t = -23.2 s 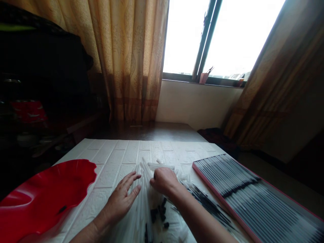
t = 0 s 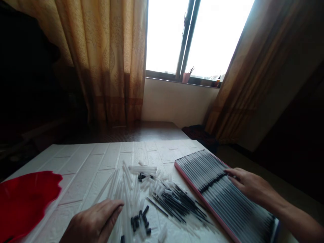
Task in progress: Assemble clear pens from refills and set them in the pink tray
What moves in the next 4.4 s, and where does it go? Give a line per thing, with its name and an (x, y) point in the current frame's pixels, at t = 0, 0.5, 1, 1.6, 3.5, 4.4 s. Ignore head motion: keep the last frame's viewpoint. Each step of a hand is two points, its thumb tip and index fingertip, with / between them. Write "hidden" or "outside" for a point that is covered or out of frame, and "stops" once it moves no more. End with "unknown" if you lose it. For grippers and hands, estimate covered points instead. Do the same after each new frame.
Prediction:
clear pen barrel: hidden hidden hidden (119, 216) (132, 228) (123, 216)
left hand: (121, 216)/(125, 205) (113, 198)/(117, 195) (113, 202)/(121, 200) (113, 197)/(121, 201) (130, 228)/(135, 223) (120, 226)/(128, 217)
right hand: (229, 176)/(221, 172) (145, 199)/(142, 203) (132, 212)/(135, 214) (146, 230)/(139, 241) (177, 218)/(180, 235) (155, 192)/(148, 197)

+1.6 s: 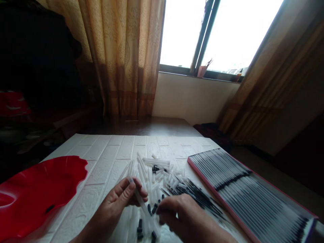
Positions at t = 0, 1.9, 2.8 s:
clear pen barrel: (140, 200) (151, 213) (145, 201)
left hand: (136, 182)/(141, 188) (150, 212)/(153, 209) (143, 208)/(148, 202)
right hand: (163, 216)/(157, 225) (194, 210)/(198, 226) (171, 184)/(164, 188)

